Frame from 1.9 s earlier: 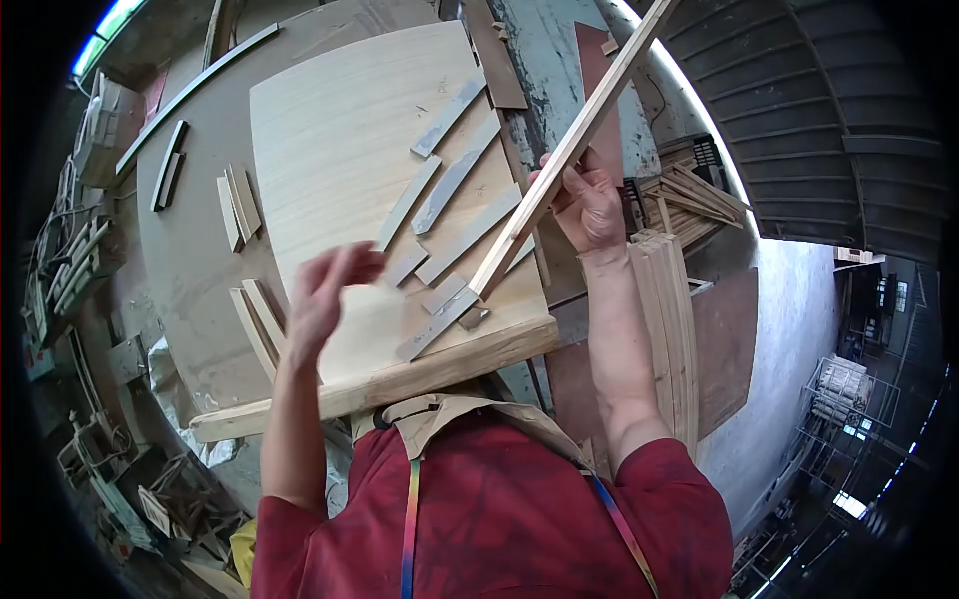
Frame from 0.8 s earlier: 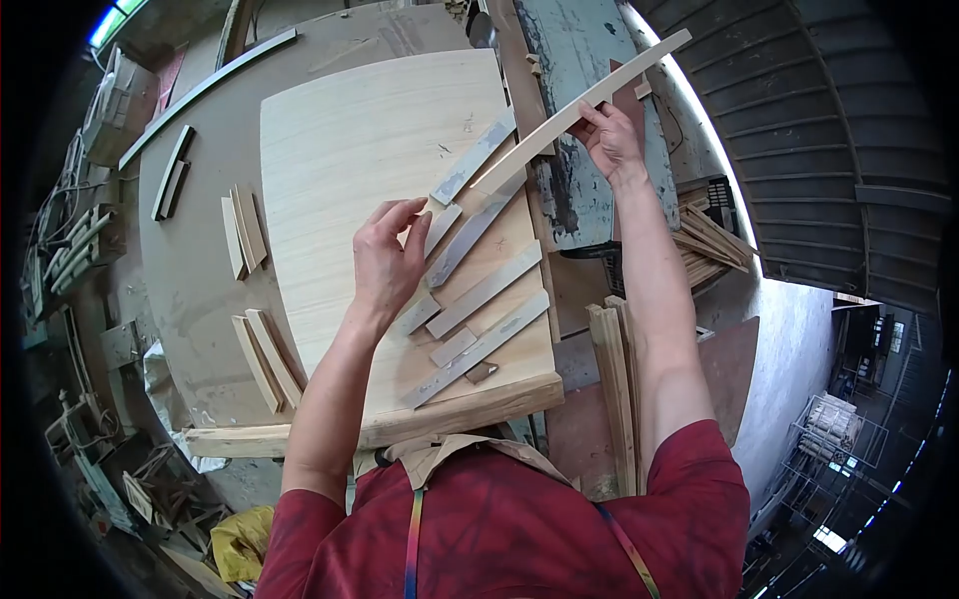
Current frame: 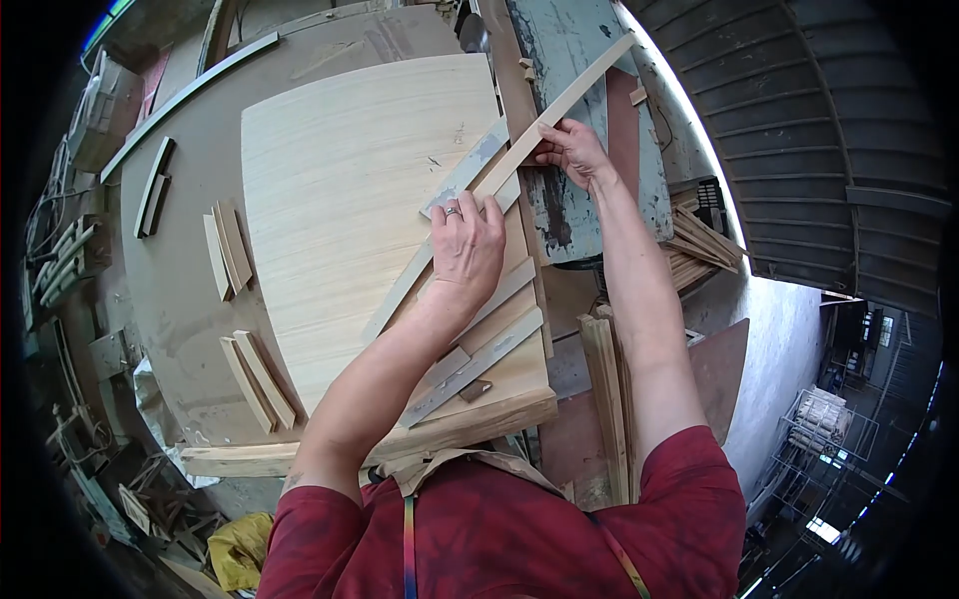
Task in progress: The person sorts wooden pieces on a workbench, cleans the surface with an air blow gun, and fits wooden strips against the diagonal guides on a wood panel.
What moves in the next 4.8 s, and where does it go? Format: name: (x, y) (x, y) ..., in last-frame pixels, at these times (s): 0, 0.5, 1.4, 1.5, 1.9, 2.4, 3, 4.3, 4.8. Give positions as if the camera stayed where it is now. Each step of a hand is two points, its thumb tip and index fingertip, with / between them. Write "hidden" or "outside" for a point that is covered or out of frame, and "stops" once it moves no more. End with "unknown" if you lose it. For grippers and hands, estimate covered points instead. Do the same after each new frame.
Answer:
long wooden strip: (545, 123) (547, 118) (553, 111) (550, 114) (556, 115) (604, 191) (541, 141) (601, 245) (592, 246)
short mitered wooden piece: hidden hidden hidden hidden hidden (491, 177) (496, 175) (202, 269) (202, 269)
sliding plywood jig panel with diagonal guides: (387, 240) (388, 232) (389, 221) (390, 221) (391, 220) (395, 219) (386, 233) (391, 250) (391, 250)
left hand: (491, 227)/(490, 202) (490, 222)/(491, 207) (489, 227)/(489, 195) (488, 228)/(489, 196) (487, 228)/(488, 195) (488, 229)/(490, 197) (490, 204)/(486, 187) (265, 284)/(278, 282) (521, 338)/(522, 330)
right hand: (550, 125)/(545, 127) (548, 106)/(563, 112) (576, 89)/(571, 90) (577, 88)/(572, 88) (587, 91)/(582, 90) (604, 210)/(590, 199) (543, 168)/(533, 159) (600, 284)/(586, 263) (603, 256)/(581, 239)

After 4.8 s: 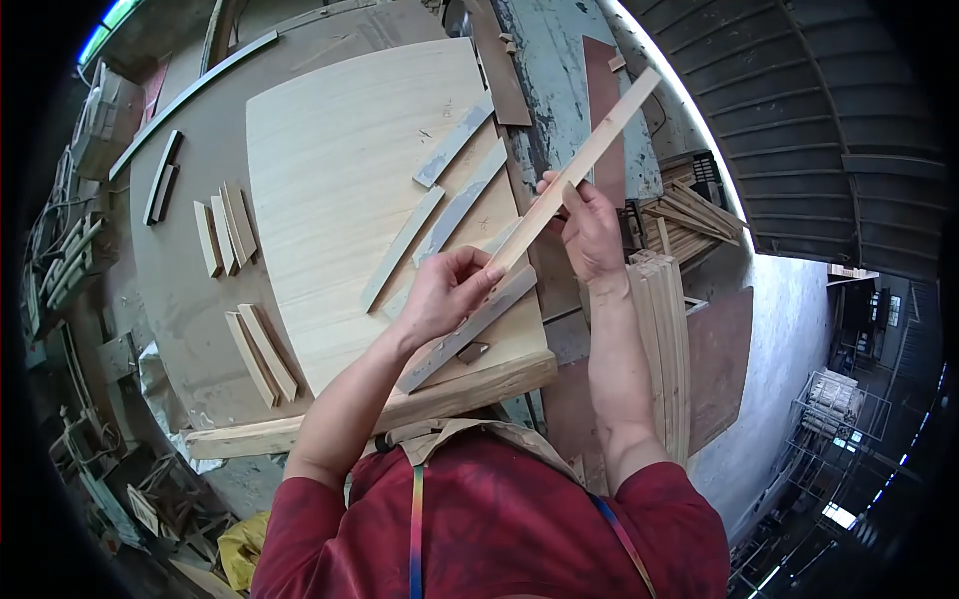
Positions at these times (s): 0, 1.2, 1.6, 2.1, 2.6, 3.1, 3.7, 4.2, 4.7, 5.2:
long wooden strip: (569, 180) (540, 122) (543, 115) (527, 102) (553, 145) (546, 188) (523, 204) (522, 206) (534, 190) (523, 185)
sliding plywood jig panel with diagonal guides: (390, 222) (390, 222) (390, 222) (390, 222) (390, 222) (390, 222) (390, 222) (390, 222) (396, 208) (378, 204)
left hand: (507, 271)/(509, 269) (417, 316)/(419, 308) (456, 308)/(457, 299) (432, 218)/(431, 205) (450, 229)/(443, 201) (488, 276)/(491, 238) (480, 274)/(483, 239) (482, 272)/(475, 238) (483, 274)/(487, 241) (476, 263)/(478, 235)
right hand: (580, 187)/(559, 176) (563, 103)/(553, 103) (561, 97)/(554, 97) (541, 86)/(533, 90) (569, 131)/(560, 133) (529, 203)/(531, 217) (615, 128)/(613, 130) (613, 121)/(608, 129) (605, 138)/(601, 136) (594, 128)/(592, 122)

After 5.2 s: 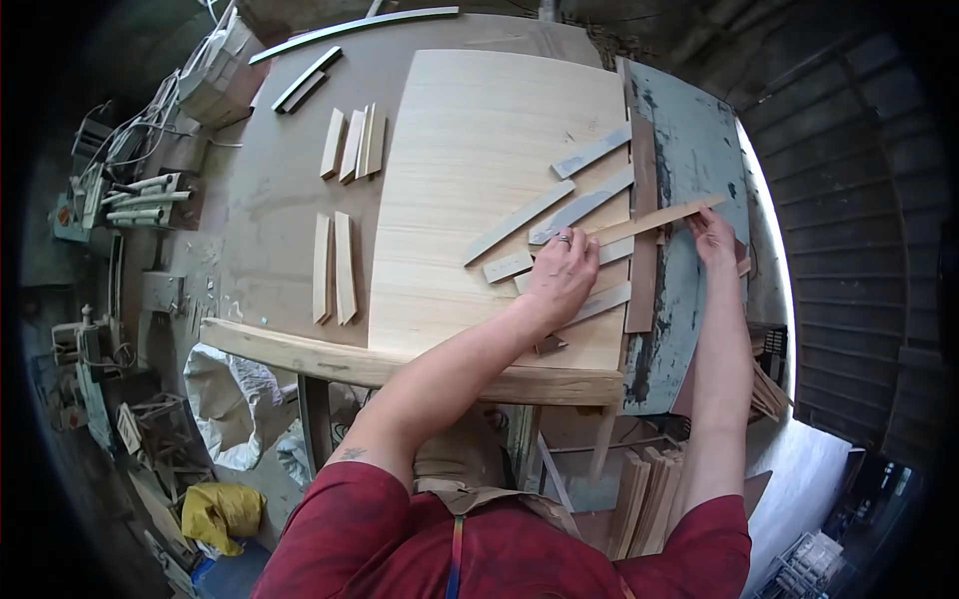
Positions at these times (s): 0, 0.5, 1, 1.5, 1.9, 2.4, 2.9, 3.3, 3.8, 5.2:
long wooden strip: (641, 225) (705, 250) (679, 313) (633, 288) (652, 274) (648, 268) (662, 228) (643, 217) (627, 176) (604, 139)
medium mitered wooden piece: hidden (606, 236) (620, 231) (584, 227) (612, 207) (346, 252) (391, 198) stops
left hand: (588, 266)/(598, 239) (589, 265)/(600, 238) (596, 269)/(609, 239) (599, 230)/(596, 222) (617, 227)/(606, 223) (360, 249)/(352, 252) (638, 242)/(655, 274) (625, 231)/(613, 243) (613, 188)/(610, 181) (594, 146)/(596, 142)
right hand: (706, 202)/(704, 198) (737, 247)/(737, 242) (715, 293)/(706, 278) (653, 256)/(639, 234) (673, 245)/(656, 219) (669, 227)/(651, 196) (693, 204)/(678, 176) (684, 191)/(676, 185) (655, 164)/(666, 156) (602, 349)/(612, 337)

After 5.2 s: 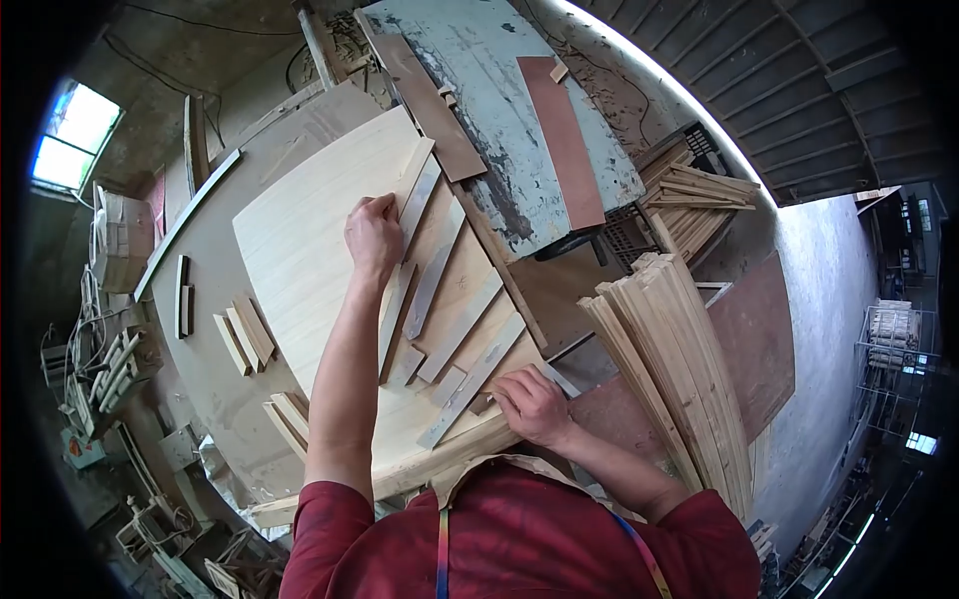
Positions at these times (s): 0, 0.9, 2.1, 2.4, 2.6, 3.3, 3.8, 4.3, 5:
long wooden strip: (405, 187) (382, 150) (395, 168) (390, 203) (402, 252) (499, 270) (477, 291) (473, 301) (475, 293)
sliding plywood jig panel with diagonal guides: (378, 297) (367, 268) (366, 279) (380, 312) stops
left hand: (400, 205)/(401, 195) (402, 181)/(388, 159) (398, 184)/(387, 179) (401, 203)/(392, 200) (402, 278)/(403, 257) (425, 360)/(419, 341) (478, 340)/(466, 309) (469, 354)/(460, 319) (466, 349)/(462, 316)
right hand: (508, 395)/(509, 384) (475, 353)/(479, 351) (488, 379)/(496, 380) (500, 399)/(508, 396) (508, 370)/(506, 365) (539, 225)/(552, 193) (517, 242)/(517, 217) (516, 253)/(520, 238) (523, 242)/(522, 228)

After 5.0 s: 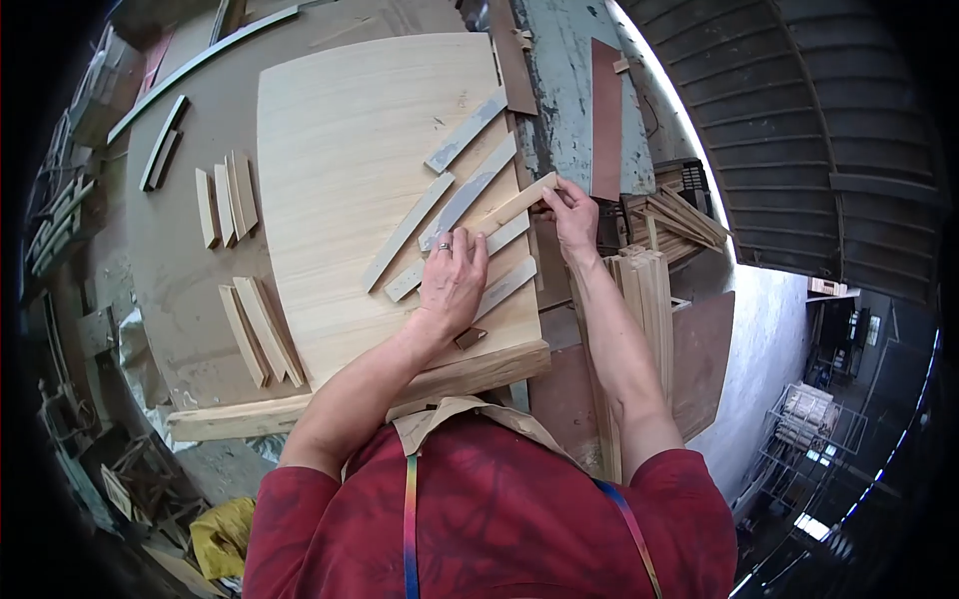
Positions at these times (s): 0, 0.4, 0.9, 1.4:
long wooden strip: (501, 216) (502, 203) (501, 195) (504, 189)
sliding plywood jig panel with diagonal guides: (393, 207) (393, 207) (397, 188) (395, 181)
right hand: (558, 187)/(558, 175) (555, 176)/(555, 171) (553, 162)/(550, 166) (553, 146)/(555, 156)

